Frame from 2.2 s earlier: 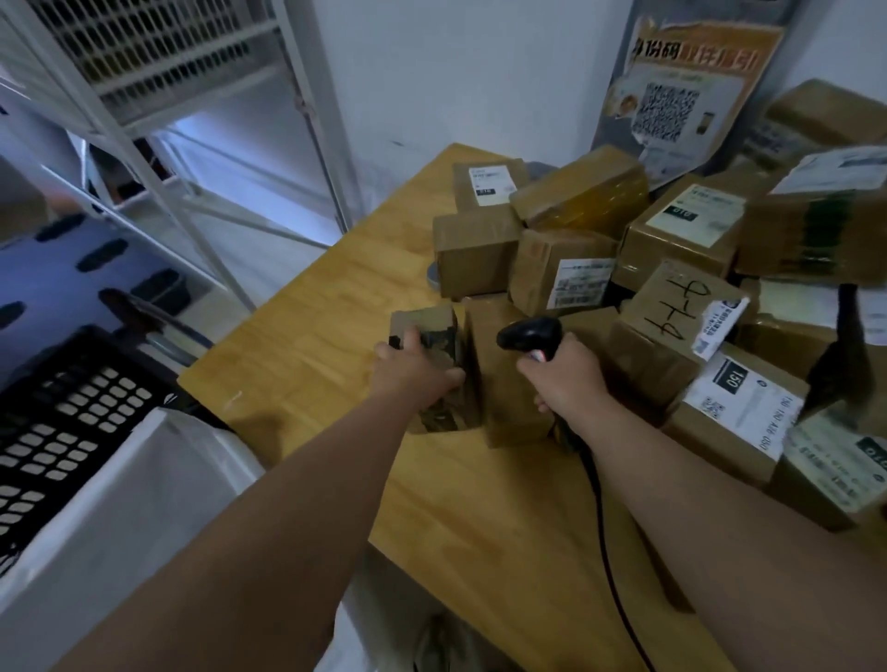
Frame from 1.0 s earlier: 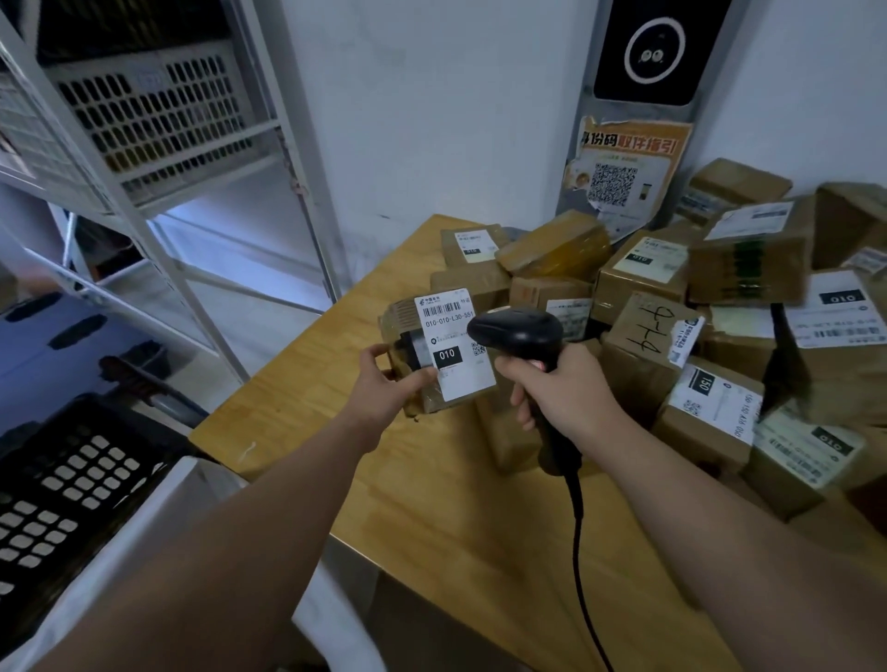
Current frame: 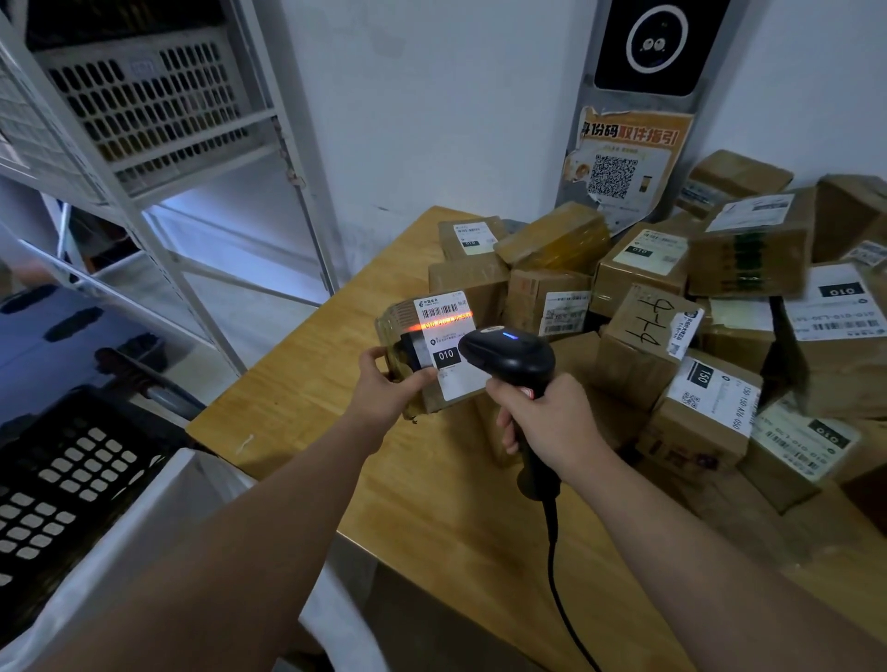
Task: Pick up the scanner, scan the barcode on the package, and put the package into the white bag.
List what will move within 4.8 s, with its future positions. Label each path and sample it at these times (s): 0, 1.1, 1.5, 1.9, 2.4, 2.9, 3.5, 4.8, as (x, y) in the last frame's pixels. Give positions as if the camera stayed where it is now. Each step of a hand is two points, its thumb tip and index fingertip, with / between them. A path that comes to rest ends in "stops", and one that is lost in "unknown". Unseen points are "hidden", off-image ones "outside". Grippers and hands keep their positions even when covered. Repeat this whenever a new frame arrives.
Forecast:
black barcode scanner: (516, 364) (414, 591) outside outside outside (301, 643) (716, 475) outside
small cardboard box with black tape and 010 label: (434, 351) (244, 656) outside outside outside hidden hidden hidden
cardboard box with red print and 150 label: (703, 412) (703, 412) (703, 412) (703, 412) (703, 412) (703, 412) (703, 412) (772, 378)
left hand: (433, 370)/(390, 348) outside outside outside outside (270, 663)/(261, 653) (589, 465)/(549, 429) (827, 430)/(701, 403)
right hand: (489, 382)/(497, 419) (399, 645)/(427, 658) outside outside outside outside (679, 503)/(690, 528) (860, 458)/(859, 431)

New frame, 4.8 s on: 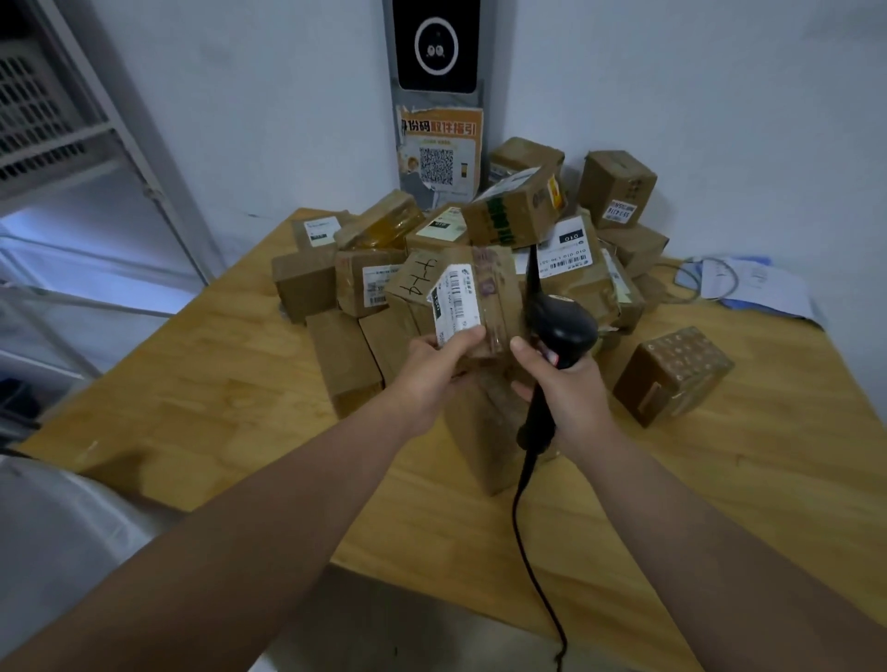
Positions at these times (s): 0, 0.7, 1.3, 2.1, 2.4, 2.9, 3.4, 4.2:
black barcode scanner: (559, 335) (624, 125) (658, 34) (526, 210) (527, 213) (532, 268) (506, 239) (511, 302)
cardboard box with red print and 150 label: (475, 301) (480, 121) (476, 76) (398, 183) (401, 185) (405, 213) (341, 144) (330, 220)
left hand: (491, 327)/(455, 333) (398, 60)/(410, 100) (445, 111)/(390, 27) (394, 219)/(330, 169) (397, 219)/(334, 169) (403, 241)/(339, 203) (334, 231)/(243, 110) (326, 255)/(245, 204)
right hand: (512, 343)/(521, 326) (557, 137)/(541, 136) (610, 15)/(606, 58) (500, 240)/(507, 264) (500, 241)/(509, 266) (502, 294)/(510, 319) (471, 277)/(489, 312) (469, 339)/(480, 367)

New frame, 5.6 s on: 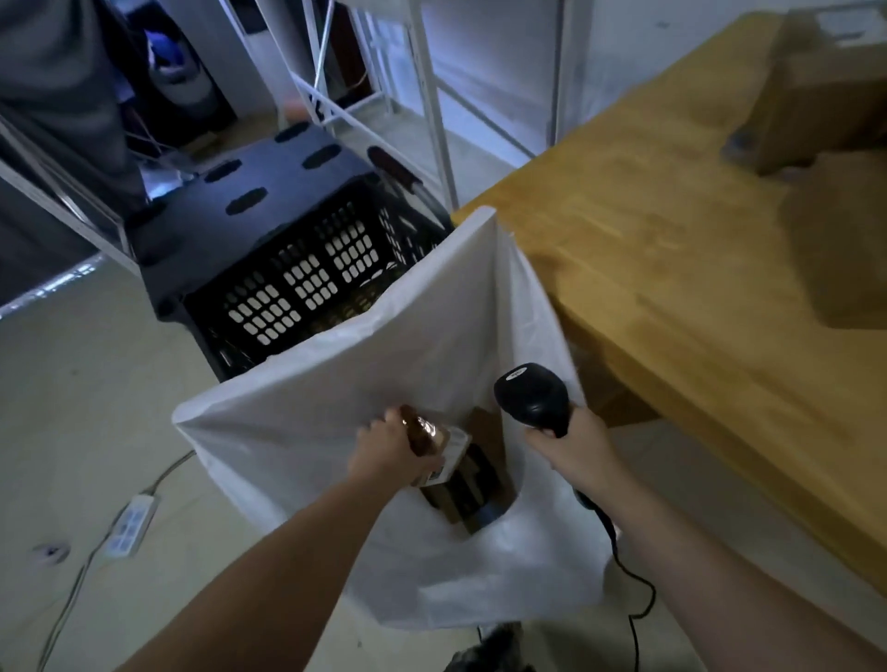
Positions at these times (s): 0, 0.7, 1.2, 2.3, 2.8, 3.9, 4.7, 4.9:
black barcode scanner: (535, 399) (571, 367) outside outside outside hidden outside outside
left hand: (445, 454)/(396, 417) (512, 388)/(502, 355) outside outside outside outside outside outside
right hand: (526, 436)/(546, 439) (559, 402)/(586, 412) outside outside outside outside outside outside

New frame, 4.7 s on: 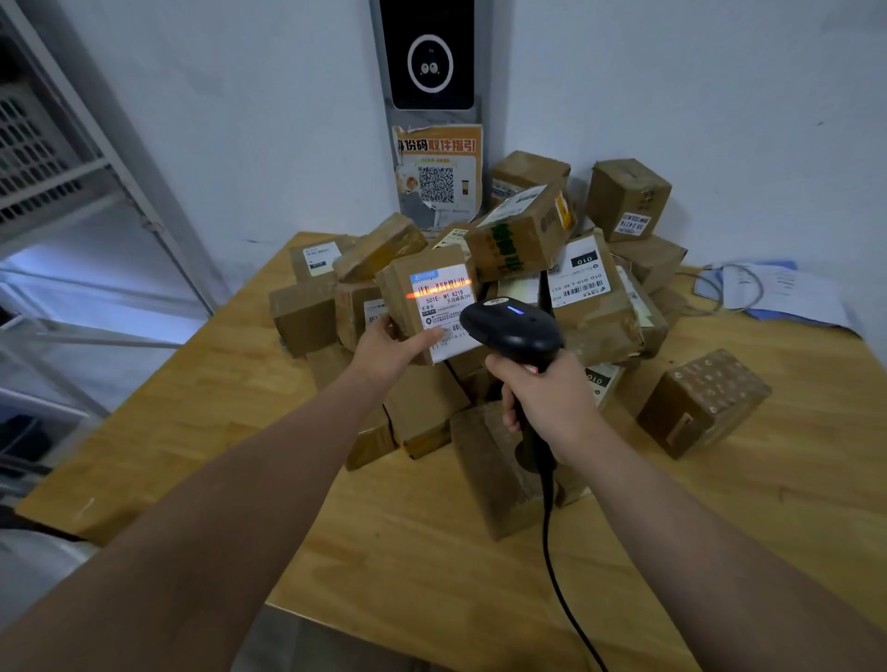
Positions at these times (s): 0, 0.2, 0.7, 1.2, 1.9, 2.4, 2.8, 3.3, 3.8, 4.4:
black barcode scanner: (517, 337) (521, 335) (490, 346) (275, 500) outside (229, 632) (235, 630) (213, 643) (437, 498) (658, 331)
cardboard box with handwriting and blue-marked label: (431, 303) (430, 302) (411, 323) (127, 540) outside outside outside hidden hidden hidden
left hand: (439, 330)/(420, 314) (438, 329)/(417, 313) (420, 352)/(398, 335) (162, 550)/(132, 540) outside outside (175, 659)/(152, 658) outside/(95, 669) (345, 505)/(329, 478) (533, 350)/(506, 323)
right hand: (491, 357)/(503, 393) (495, 356)/(509, 395) (461, 370)/(473, 398) (250, 554)/(274, 565) outside/(194, 650) (268, 652)/(254, 634) (265, 640)/(255, 616) outside (442, 539)/(458, 563) (629, 360)/(656, 380)

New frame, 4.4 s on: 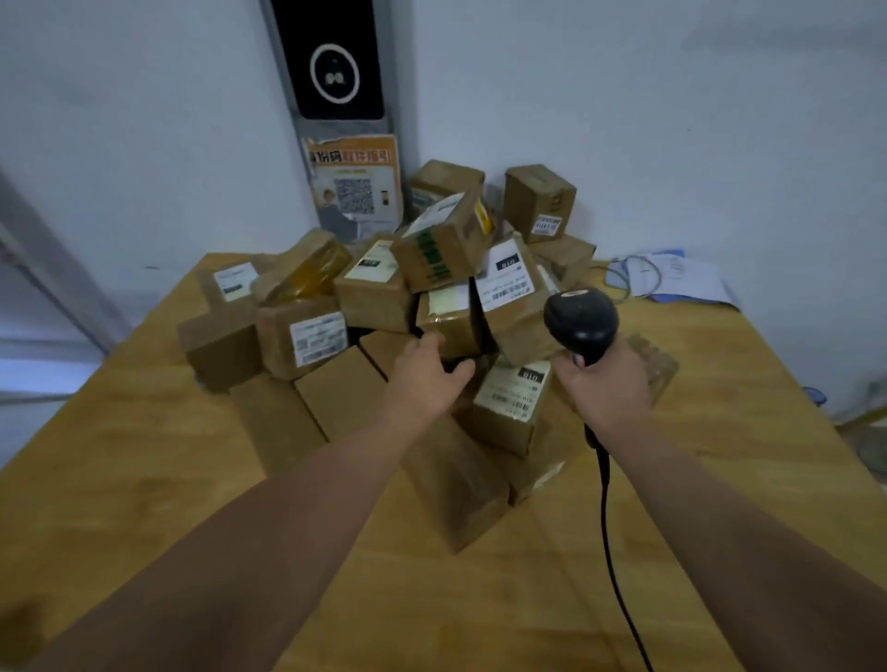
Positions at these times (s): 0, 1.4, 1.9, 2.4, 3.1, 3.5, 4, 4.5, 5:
black barcode scanner: (582, 327) (535, 261) (504, 298) (429, 295) (405, 327) (393, 337) (392, 340) (365, 383) (274, 610)
cardboard box with green tape marked 3-3-1: (442, 241) (434, 282) (408, 250) (366, 314) (333, 322) (327, 332) (314, 334) (284, 379) (110, 668)
left hand: (471, 358)/(441, 333) (392, 365)/(370, 243) (391, 277)/(328, 271) (334, 320)/(307, 294) (317, 345)/(282, 301) (323, 353)/(291, 314) (314, 354)/(280, 315) (284, 394)/(238, 359) outside/(58, 642)
right hand: (560, 358)/(586, 374) (496, 263)/(490, 258) (452, 280)/(463, 281) (392, 318)/(402, 302) (384, 348)/(396, 377) (373, 363)/(381, 389) (376, 370)/(383, 391) (342, 406)/(353, 433) (252, 663)/outside

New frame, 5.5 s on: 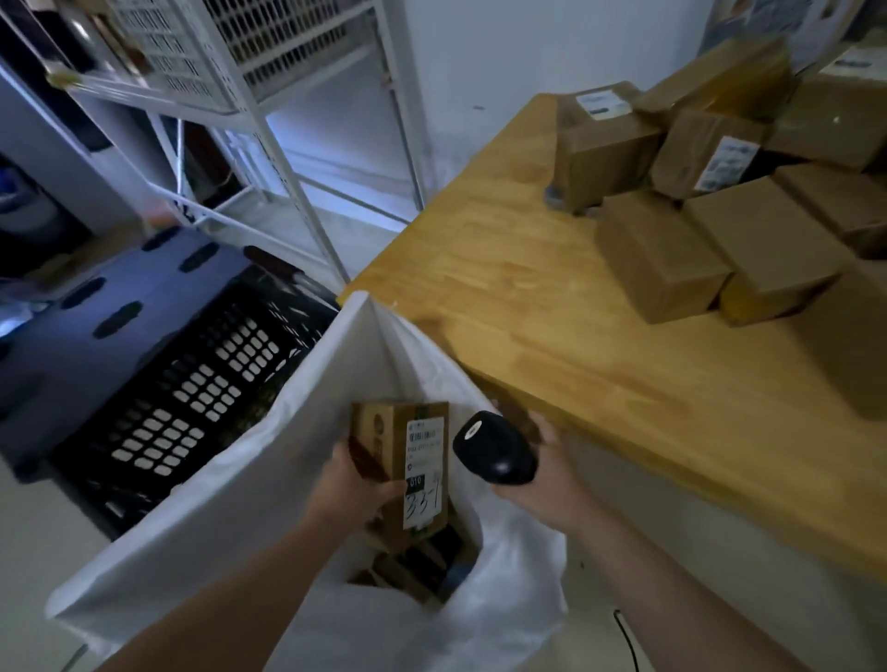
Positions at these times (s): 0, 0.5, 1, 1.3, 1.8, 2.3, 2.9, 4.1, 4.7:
black barcode scanner: (496, 449) (511, 444) (531, 399) (531, 402) (550, 417) outside outside outside outside
cardboard box with green tape marked 3-3-1: (403, 468) (396, 484) (430, 457) (447, 530) (447, 530) hidden hidden hidden hidden
left hand: (410, 487)/(366, 451) (409, 493)/(383, 462) (445, 461)/(422, 451) (456, 458)/(442, 435) (464, 443)/(448, 422) (767, 344)/(728, 322) outside outside outside
right hand: (483, 486)/(505, 423) (521, 476)/(520, 454) (527, 425)/(539, 400) (528, 427)/(540, 401) (546, 452)/(559, 418) outside outside outside outside

